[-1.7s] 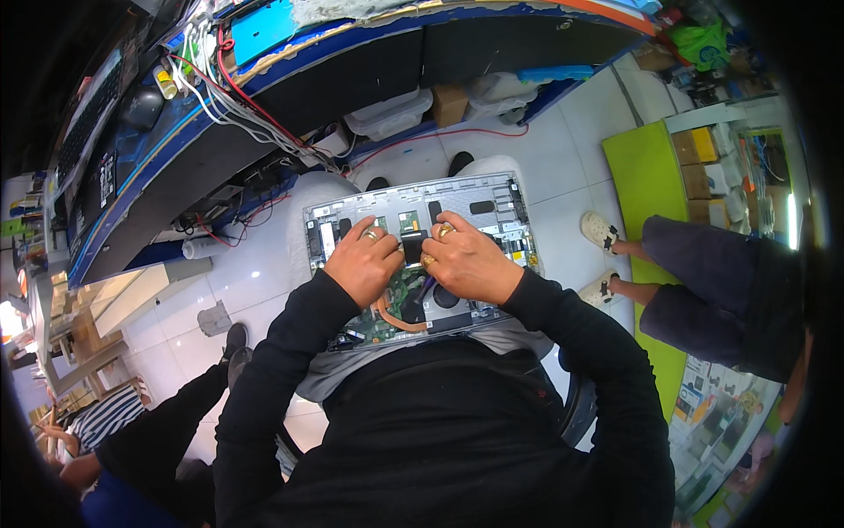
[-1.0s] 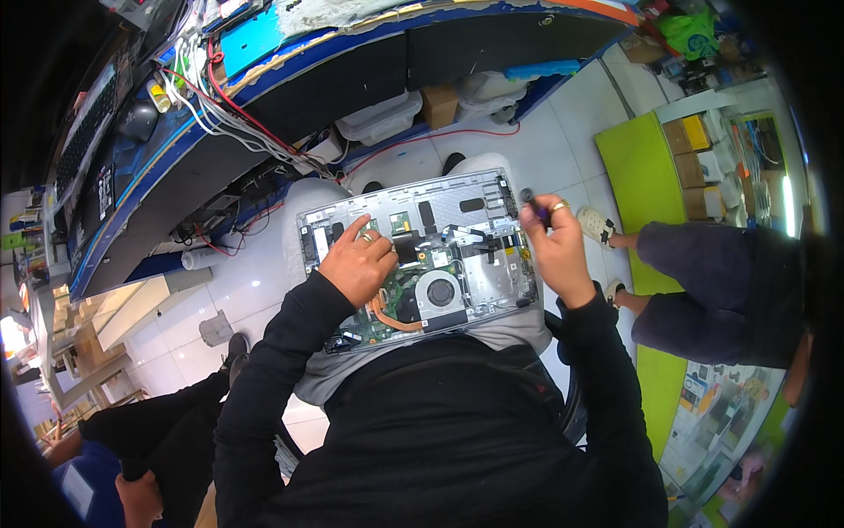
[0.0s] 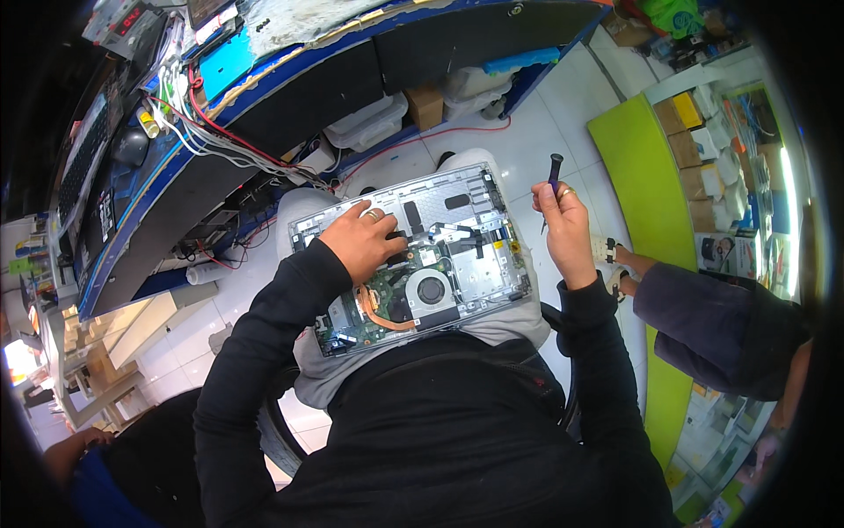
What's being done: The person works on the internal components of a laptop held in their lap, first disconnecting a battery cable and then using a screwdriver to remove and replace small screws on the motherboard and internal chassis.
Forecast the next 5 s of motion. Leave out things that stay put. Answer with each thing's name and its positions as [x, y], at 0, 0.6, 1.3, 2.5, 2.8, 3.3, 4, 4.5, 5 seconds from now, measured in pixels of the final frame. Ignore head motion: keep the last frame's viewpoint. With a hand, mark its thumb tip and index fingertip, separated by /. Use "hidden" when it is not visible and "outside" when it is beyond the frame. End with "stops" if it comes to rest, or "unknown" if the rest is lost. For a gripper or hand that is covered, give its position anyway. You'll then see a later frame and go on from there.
purple-handled precision screwdriver: [553, 182] [446, 254] [528, 239] [486, 221] [474, 221] [486, 222] [495, 217] stops
left hand: [386, 250]/[399, 244] [366, 236]/[363, 203] [430, 294]/[418, 253] [450, 272]/[447, 240] [465, 236]/[467, 221] [466, 235]/[468, 227] [478, 231]/[477, 227] stops
right hand: [541, 186]/[532, 193] [446, 260]/[446, 246] [516, 247]/[543, 208] [493, 215]/[510, 207] [486, 224]/[492, 221] [503, 218]/[505, 210] [514, 225]/[507, 218] [505, 220]/[512, 213] [508, 224]/[515, 216]

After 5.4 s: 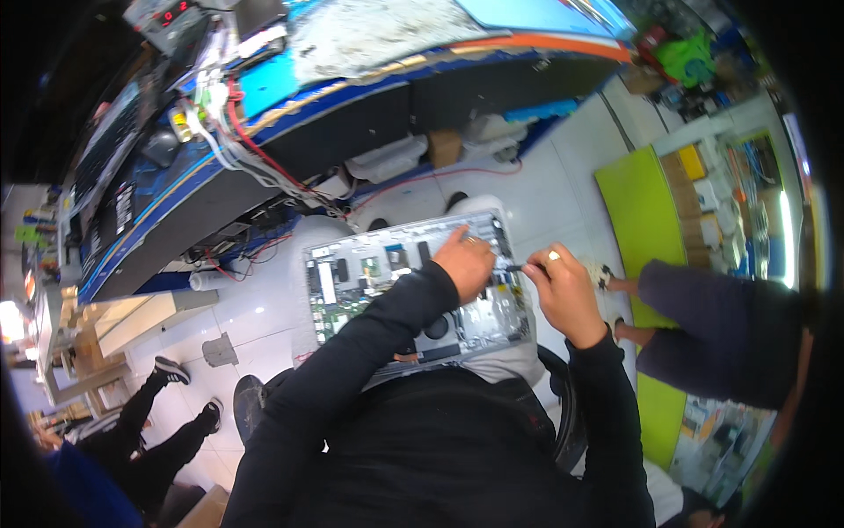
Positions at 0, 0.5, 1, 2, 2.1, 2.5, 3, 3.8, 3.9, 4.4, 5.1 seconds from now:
purple-handled precision screwdriver: [521, 268] [540, 273] [557, 266] [557, 261] [554, 261] [549, 258] [531, 316] [515, 317] [514, 314] stops
left hand: [482, 272]/[481, 267] [481, 274]/[480, 268] [462, 197]/[461, 190] outside [287, 29]/[281, 27] [403, 302]/[401, 288] [487, 323]/[496, 309] [488, 315]/[498, 310] [488, 317]/[495, 310] [498, 313]/[498, 306] [501, 312]/[500, 309]
right hand: [526, 269]/[532, 268] [544, 273]/[552, 271] [566, 266]/[571, 266] [569, 264]/[573, 261] [573, 262]/[574, 260] [566, 250]/[571, 235] [532, 316]/[539, 308] [521, 326]/[529, 327] [519, 326]/[524, 325] [531, 322]/[524, 313] [532, 319]/[534, 313]

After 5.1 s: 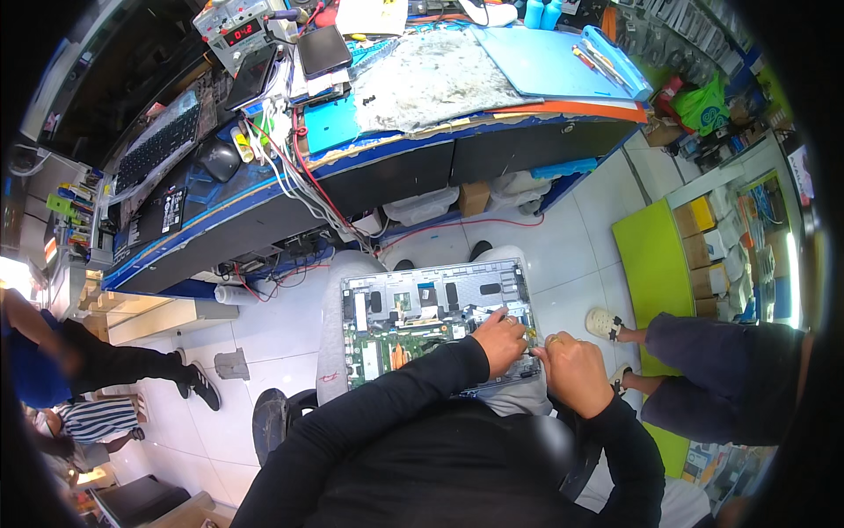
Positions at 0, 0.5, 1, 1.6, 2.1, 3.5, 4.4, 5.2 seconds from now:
purple-handled precision screwdriver: [533, 350] [541, 351] [550, 357] [541, 359] [537, 357] [559, 348] [543, 354] [509, 380]
left hand: [517, 354]/[516, 350] [516, 355]/[517, 349] [522, 359]/[521, 346] [505, 356]/[515, 346] [506, 358]/[515, 351] [508, 332]/[516, 329] [382, 63]/[384, 56] [478, 382]/[485, 371]
right hand: [545, 359]/[547, 354] [548, 362]/[552, 358] [558, 367]/[562, 361] [547, 369]/[550, 365] [548, 368]/[548, 362] [566, 355]/[572, 353] [547, 362]/[553, 354] [511, 384]/[518, 380]

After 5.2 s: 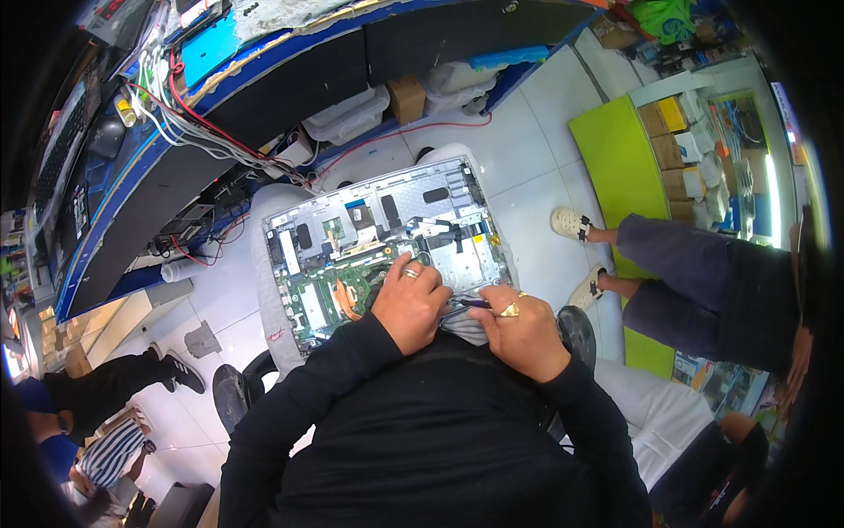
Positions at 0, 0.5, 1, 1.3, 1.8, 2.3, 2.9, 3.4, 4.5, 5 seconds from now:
purple-handled precision screwdriver: [477, 304] [459, 301] [466, 300] [464, 299] [465, 301] [488, 294] [497, 279] [505, 266] [487, 296] [511, 254]
left hand: [442, 308]/[448, 294] [442, 309]/[446, 298] [444, 309]/[446, 298] [444, 308]/[447, 298] [444, 306]/[449, 296] [451, 301]/[449, 297] [449, 299]/[447, 290] outside [412, 265]/[426, 255] [422, 297]/[439, 285]
right hand: [481, 308]/[487, 302] [477, 318]/[481, 308] [479, 309]/[483, 297] [476, 309]/[486, 298] [477, 311]/[487, 304] [496, 304]/[505, 297] [511, 285]/[518, 282] [517, 271]/[523, 269] [498, 304]/[505, 298] [519, 261]/[525, 260]

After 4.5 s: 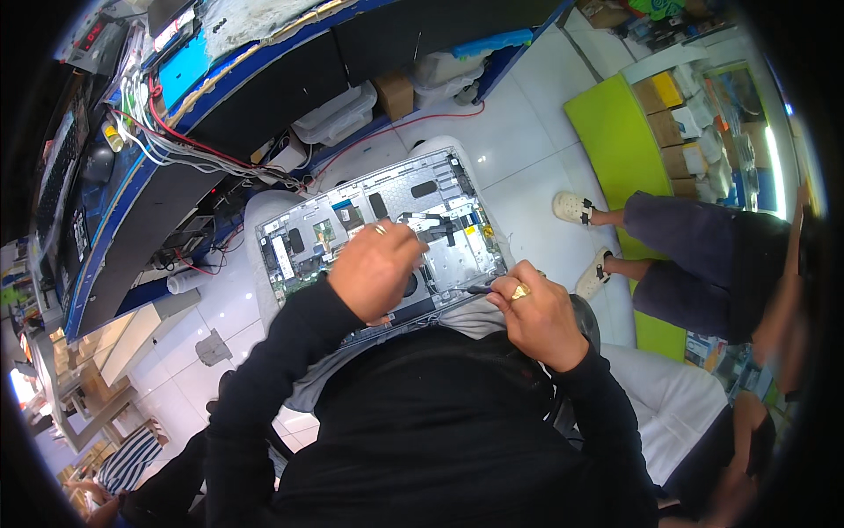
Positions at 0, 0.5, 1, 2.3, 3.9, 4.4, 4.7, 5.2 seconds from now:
purple-handled precision screwdriver: [481, 289] [503, 245] [443, 225] [422, 216] [470, 221] [476, 216] stops
left hand: [404, 262]/[418, 251] [418, 293]/[435, 280] [401, 267]/[407, 251] [425, 236]/[419, 225] [419, 228]/[421, 221] [430, 228]/[424, 220] [436, 229]/[428, 220] [429, 227]/[419, 219]
right hand: [493, 296]/[499, 290] [513, 252]/[518, 250] [456, 230]/[461, 225] [446, 220]/[441, 210] [479, 228]/[487, 223] [489, 223]/[494, 216] stops

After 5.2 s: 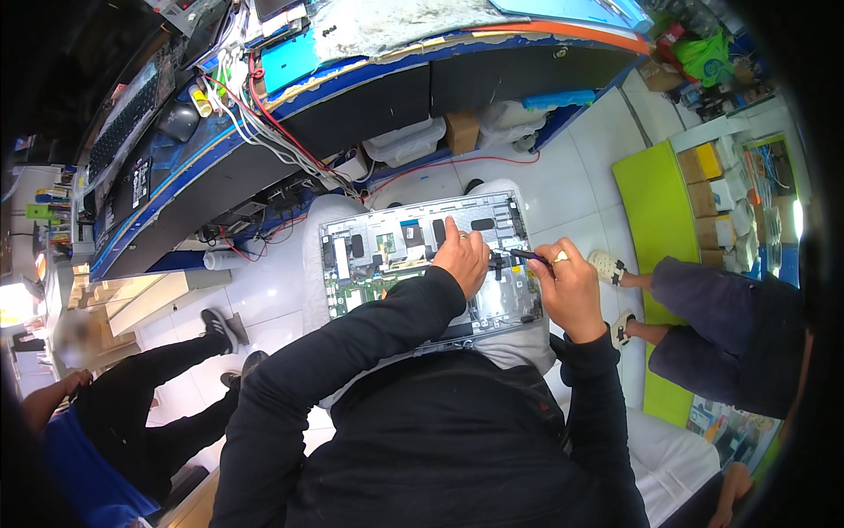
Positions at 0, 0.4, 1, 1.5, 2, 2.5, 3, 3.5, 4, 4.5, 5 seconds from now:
purple-handled precision screwdriver: [526, 255] [527, 253] [526, 253] [527, 253] [527, 252] [523, 259] [527, 258] [396, 313] [382, 309] [404, 283] [407, 270]
left hand: [477, 260]/[469, 251] [474, 260]/[467, 251] [475, 260]/[469, 250] [460, 257]/[458, 252] [446, 208]/[446, 205] outside [320, 8]/outside [337, 308]/[336, 286] [339, 318]/[334, 291] [339, 315]/[334, 290] [329, 300]/[331, 290]
right hand: [534, 263]/[538, 257] [535, 261]/[540, 257] [534, 262]/[540, 257] [530, 262]/[536, 256] [533, 261]/[538, 254] [531, 267]/[536, 260] [536, 269]/[539, 262] [402, 318]/[392, 300] [385, 316]/[379, 303] [412, 287]/[406, 272] [415, 275]/[410, 258]

